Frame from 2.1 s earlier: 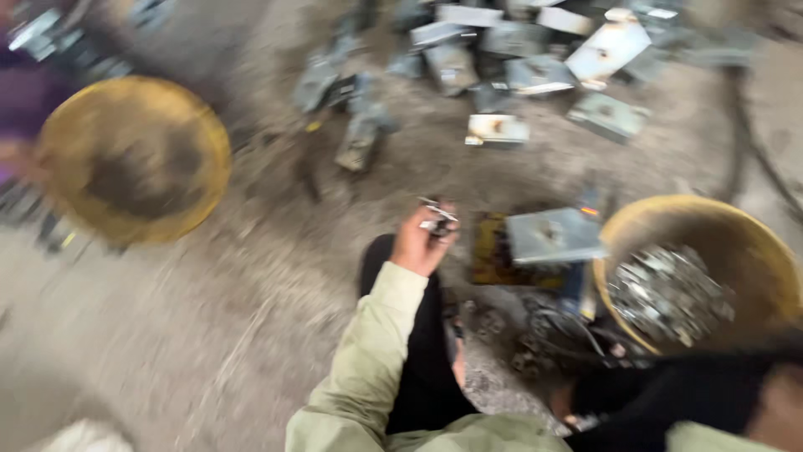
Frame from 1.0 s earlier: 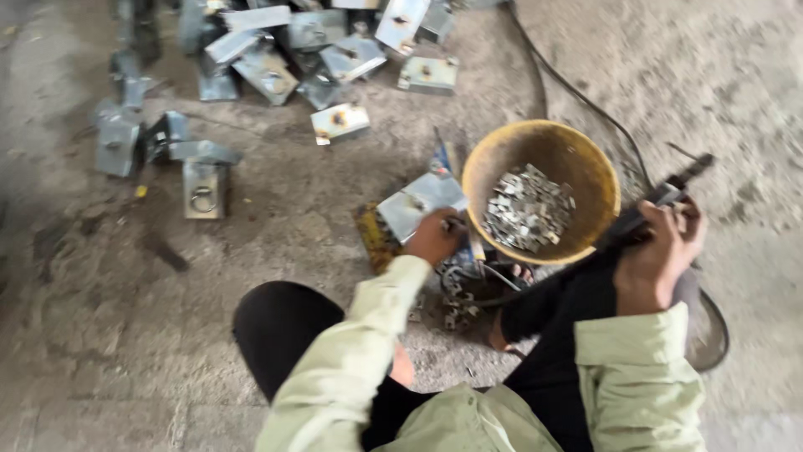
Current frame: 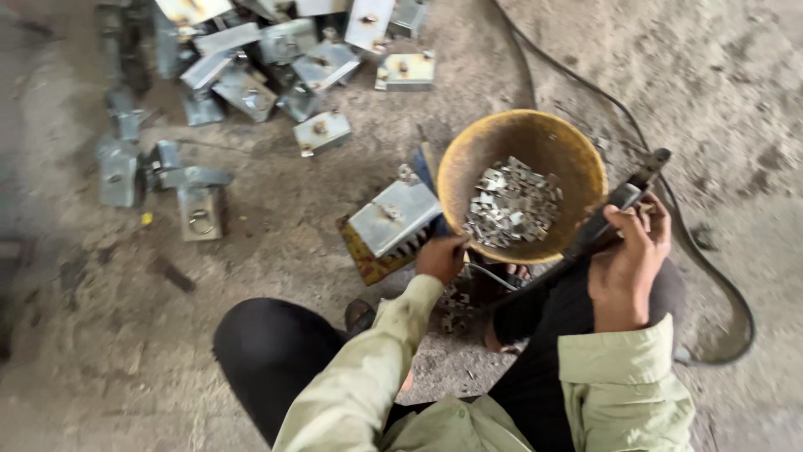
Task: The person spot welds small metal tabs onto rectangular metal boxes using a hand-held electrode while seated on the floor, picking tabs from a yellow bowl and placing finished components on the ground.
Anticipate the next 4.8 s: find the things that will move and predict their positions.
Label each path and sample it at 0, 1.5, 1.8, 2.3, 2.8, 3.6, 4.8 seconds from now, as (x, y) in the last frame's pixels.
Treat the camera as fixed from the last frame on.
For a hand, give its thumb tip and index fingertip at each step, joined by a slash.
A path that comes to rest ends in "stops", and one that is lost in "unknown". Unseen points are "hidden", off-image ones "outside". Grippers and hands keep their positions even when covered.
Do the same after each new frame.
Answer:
hand-held welding electrode holder: (615, 211) (404, 274) (402, 270) (388, 276) (388, 276) (391, 278) (427, 252)
small metal tab: (462, 244) (364, 255) (372, 253) (371, 252) (369, 253) hidden (384, 253)
left hand: (465, 249)/(469, 238) (366, 255)/(358, 257) (374, 256)/(373, 256) (370, 256)/(371, 257) (367, 258)/(368, 259) (381, 255)/(381, 257) (375, 257)/(373, 256)
right hand: (613, 212)/(640, 188) (392, 292)/(412, 258) (387, 292)/(411, 255) (380, 300)/(396, 259) (382, 299)/(397, 259) (381, 295)/(393, 260) (434, 238)/(425, 236)

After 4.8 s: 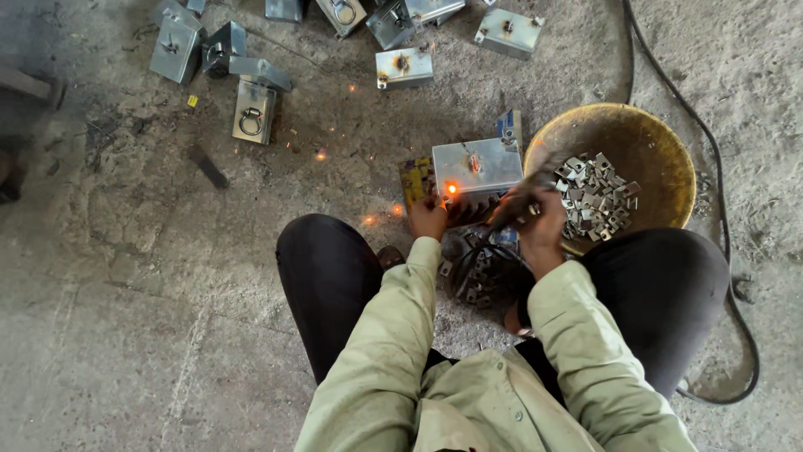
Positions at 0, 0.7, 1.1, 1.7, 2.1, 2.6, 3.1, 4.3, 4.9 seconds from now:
hand-held welding electrode holder: (521, 203) (558, 219) (567, 220) (507, 217) (496, 212) (492, 209) (494, 211) (521, 195) (525, 197)
rectangular metal box: (477, 167) (481, 174) (459, 196) (441, 157) (443, 159) (442, 160) (438, 159) (441, 159) (430, 182)
small metal tab: (450, 198) (453, 208) (490, 216) (475, 165) (483, 173) (484, 175) hidden hidden hidden
left hand: (442, 199)/(437, 198) (436, 141)/(429, 150) (426, 197)/(435, 200) (423, 176)/(425, 169) (427, 181)/(430, 177) (432, 182)/(431, 177) (432, 184)/(430, 177) (427, 184)/(424, 177) (432, 190)/(424, 190)
right hand: (536, 191)/(522, 188) (580, 205)/(562, 206) (582, 209)/(575, 205) (491, 235)/(526, 200) (477, 228)/(512, 191) (474, 227)/(506, 189) (475, 224)/(503, 190) (494, 207)/(532, 187) (502, 208)/(536, 190)

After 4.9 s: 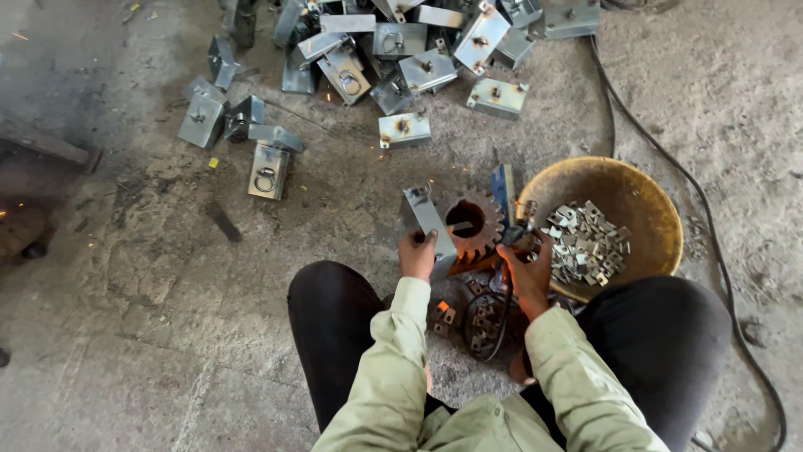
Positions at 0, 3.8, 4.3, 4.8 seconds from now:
hand-held welding electrode holder: (521, 239) hidden (566, 222) (594, 206)
rectangular metal box: (427, 226) hidden (363, 62) (363, 62)
rectangular metal box: (276, 137) (284, 204) (275, 188) (262, 163)
rectangular metal box with ring: (267, 172) (277, 229) (281, 301) hidden
left hand: (432, 233)/(425, 233) (276, 244)/(271, 232) (300, 317)/(290, 304) (265, 179)/(252, 178)

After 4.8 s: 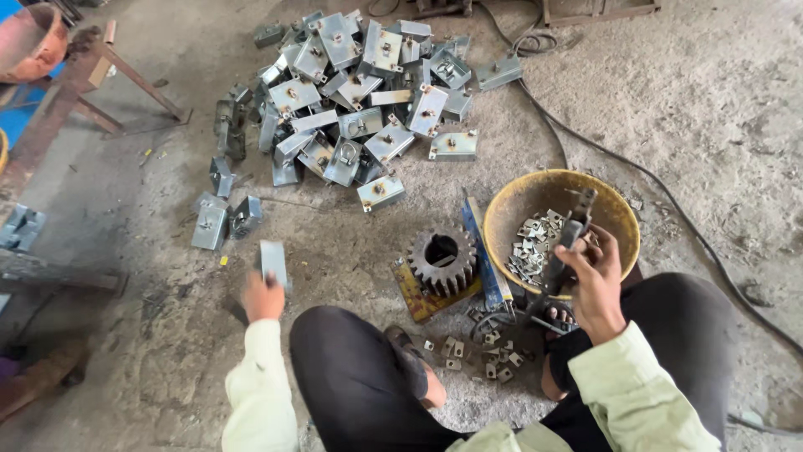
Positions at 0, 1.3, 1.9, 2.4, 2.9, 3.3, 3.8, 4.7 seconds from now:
hand-held welding electrode holder: (568, 241) (684, 223) (751, 231) (739, 233) (730, 231) (720, 230) (584, 241) (466, 284)
rectangular metal box: (272, 264) (433, 247) stops
small metal tab: hidden hidden hidden (541, 265) (543, 259) (528, 266) (471, 299) (407, 286)
left hand: (276, 277)/(265, 278) (537, 261)/(535, 247) (594, 283)/(603, 255) (543, 269)/(546, 263) (531, 255)/(534, 253) (530, 259)/(530, 257) (482, 305)/(478, 295) (407, 292)/(409, 285)
right hand: (561, 252)/(585, 226) (715, 227)/(682, 213) (795, 242)/(741, 223) (777, 242)/(731, 229) (768, 238)/(719, 226) (751, 242)/(719, 232) (604, 234)/(578, 228) (467, 277)/(469, 269)

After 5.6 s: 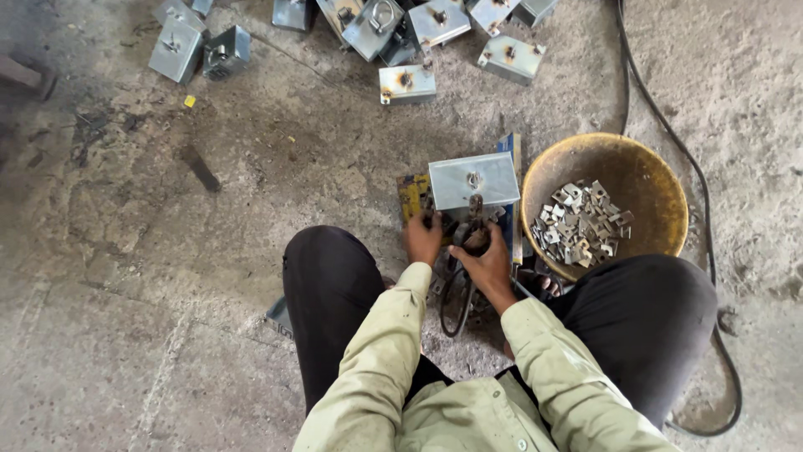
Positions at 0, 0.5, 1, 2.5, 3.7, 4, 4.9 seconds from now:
hand-held welding electrode holder: (473, 231) (502, 224) (487, 218) (463, 233) stops
small metal tab: (428, 218) (422, 217) (438, 208) (441, 215) (448, 211) (446, 213) hidden
left hand: (439, 214)/(431, 214) (426, 221)/(418, 205) (438, 209)/(432, 205) (441, 214)/(437, 214) (440, 213)/(436, 214) (439, 216)/(438, 217) (441, 216)/(432, 221)
right hand: (453, 248)/(486, 221) (485, 229)/(509, 210) (469, 236)/(498, 211) (448, 252)/(479, 222) stops

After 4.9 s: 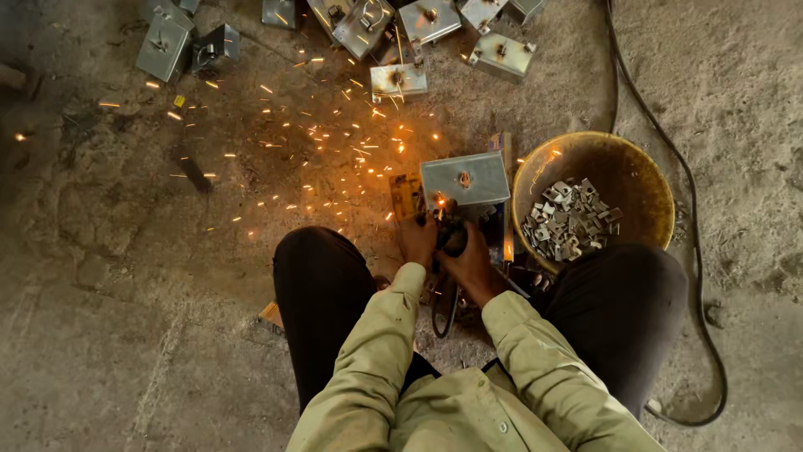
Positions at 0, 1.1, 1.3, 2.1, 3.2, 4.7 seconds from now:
hand-held welding electrode holder: (453, 232) (452, 233) (478, 228) (567, 260) (688, 333) (768, 302)
left hand: (431, 215)/(423, 220) (432, 221)/(431, 224) (431, 215)/(430, 217) (446, 224)/(444, 227) (497, 367)/(511, 371) (493, 329)/(489, 320)
right hand: (437, 250)/(467, 218) (436, 250)/(463, 219) (479, 233)/(479, 224) (567, 246)/(555, 243) (692, 339)/(667, 304) (781, 322)/(774, 304)

